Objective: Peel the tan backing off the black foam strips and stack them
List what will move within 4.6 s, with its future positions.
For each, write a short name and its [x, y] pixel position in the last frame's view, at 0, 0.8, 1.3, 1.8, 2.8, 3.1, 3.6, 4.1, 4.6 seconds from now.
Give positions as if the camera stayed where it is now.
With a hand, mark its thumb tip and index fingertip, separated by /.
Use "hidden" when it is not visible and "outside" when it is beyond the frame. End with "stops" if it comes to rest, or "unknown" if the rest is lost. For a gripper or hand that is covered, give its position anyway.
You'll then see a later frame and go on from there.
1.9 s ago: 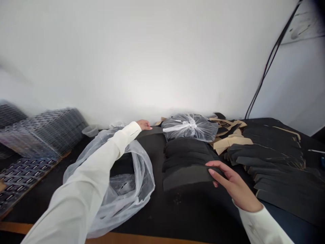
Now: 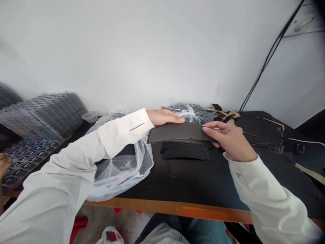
curved black foam strip: [180, 126] [178, 127] [141, 117] [164, 121] [168, 119] [168, 119] [167, 119] [175, 122] [179, 117]
curved black foam strip: [183, 134] [180, 137] [237, 166] [228, 150] [215, 130] [209, 129] [210, 130] [201, 127] [197, 124]
left hand: [187, 123]/[183, 126] [179, 126]/[175, 124] [149, 103]/[146, 113] [161, 104]/[159, 116] [169, 107]/[163, 114] [169, 108]/[163, 115] [166, 109]/[164, 116] [175, 111]/[175, 114] [179, 115]/[172, 111]
right hand: [201, 127]/[202, 128] [202, 136]/[200, 132] [252, 151]/[234, 162] unknown

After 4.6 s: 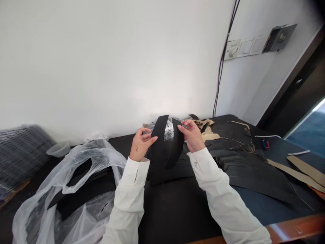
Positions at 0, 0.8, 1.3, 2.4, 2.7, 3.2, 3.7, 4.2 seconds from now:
curved black foam strip: [158, 139] [158, 138] [160, 137] [168, 136] [154, 134] [155, 135] [154, 135] [154, 141]
curved black foam strip: [176, 143] [181, 142] [181, 143] [174, 151] [158, 137] [157, 129] [163, 125] [150, 128]
left hand: [157, 137]/[150, 133] [156, 137]/[152, 132] [156, 137]/[153, 131] [174, 141]/[169, 134] [157, 134]/[156, 130] [159, 132]/[155, 130] [156, 134]/[154, 128] [153, 138]/[158, 133]
right hand: [178, 126]/[186, 126] [182, 127]/[189, 127] [182, 127]/[188, 127] [178, 126]/[180, 127] [164, 147]/[167, 137] [169, 136]/[171, 136] [174, 130]/[176, 134] [165, 133]/[167, 137]

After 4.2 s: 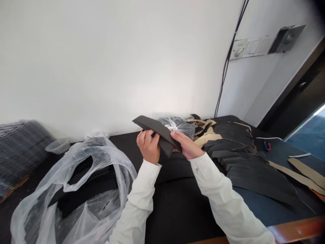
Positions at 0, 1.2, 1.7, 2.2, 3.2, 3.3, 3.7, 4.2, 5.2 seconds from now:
curved black foam strip: [158, 140] [159, 205] [134, 159] [136, 148] stops
curved black foam strip: [155, 127] [160, 196] [134, 157] [136, 146] stops
curved black foam strip: hidden [177, 175] [177, 175] [177, 175] [186, 203] [191, 221] stops
black adhesive foam strip: hidden [266, 193] [266, 193] [266, 193] [262, 189] [262, 192] [272, 230] [254, 229] [209, 226]
black adhesive foam strip: hidden hidden hidden hidden [262, 179] [261, 182] [258, 213] [260, 202] [260, 202]
left hand: [157, 137]/[162, 132] [155, 201]/[153, 186] [131, 141]/[131, 142] [146, 134]/[144, 130] [173, 210]/[182, 199] [176, 225]/[184, 213] outside/[199, 225] [202, 239]/[205, 238] [174, 226]/[173, 241]
right hand: [170, 133]/[171, 136] [172, 202]/[165, 194] [178, 200]/[174, 202] [182, 201]/[178, 203] [245, 190]/[243, 180] [242, 194]/[241, 182] [253, 235]/[247, 217] [251, 209]/[241, 201] [228, 221]/[224, 226]

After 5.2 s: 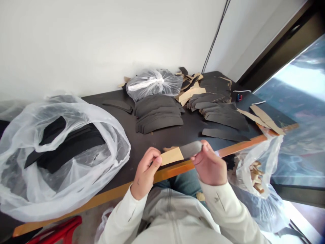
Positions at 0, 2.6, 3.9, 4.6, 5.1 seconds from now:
curved black foam strip: [175, 153] [175, 153] [175, 153] [171, 155] [168, 154]
black adhesive foam strip: [190, 150] [183, 166] [170, 148] [170, 149] [167, 150]
left hand: [161, 156]/[160, 166] [176, 168]/[173, 165] [157, 156]/[161, 155] [158, 156]/[161, 156] [153, 156]/[150, 149]
right hand: [202, 146]/[199, 150] [198, 165]/[200, 156] [183, 147]/[180, 146] stops

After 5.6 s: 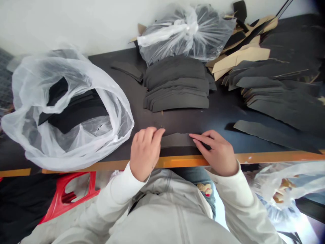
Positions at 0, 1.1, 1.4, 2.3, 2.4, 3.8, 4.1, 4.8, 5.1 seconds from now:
curved black foam strip: [177, 144] [192, 139] [192, 139] [187, 141] [187, 141] [172, 154] [116, 55] [129, 69] [129, 69]
black adhesive foam strip: [177, 140] [191, 138] [191, 138] [187, 139] [187, 140] [172, 152] [116, 54] [129, 68] [129, 68]
black adhesive foam strip: [274, 136] [274, 136] [274, 136] [274, 136] [274, 136] [274, 136] [274, 136] [246, 140] [236, 142]
left hand: [163, 140]/[166, 131] [204, 169]/[209, 146] [204, 172]/[209, 145] [209, 176]/[201, 139] [209, 175]/[201, 140] [152, 168]/[167, 157] [91, 57]/[100, 53] [121, 83]/[128, 78] [161, 155]/[171, 151]
right hand: [196, 138]/[191, 134] [209, 137]/[210, 141] [209, 137]/[208, 141] [210, 136]/[213, 143] [213, 137]/[216, 143] [200, 164]/[185, 155] [208, 145]/[206, 132] unknown

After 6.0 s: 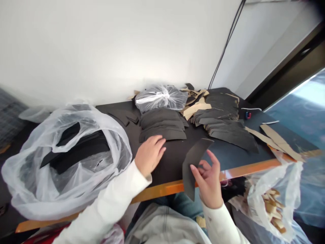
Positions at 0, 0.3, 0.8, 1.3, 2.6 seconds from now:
black adhesive foam strip: [192, 163] [202, 163] [199, 163] [195, 152] [187, 162]
curved black foam strip: [167, 136] [167, 135] [171, 149] [166, 163] [166, 163]
left hand: [167, 149]/[170, 142] [164, 140]/[169, 133] [166, 159]/[170, 153] [176, 185]/[173, 185] [138, 173]/[136, 179]
right hand: [193, 166]/[205, 152] [203, 166]/[212, 155] [201, 167]/[209, 157] [187, 160]/[199, 153] [195, 159]/[193, 160]

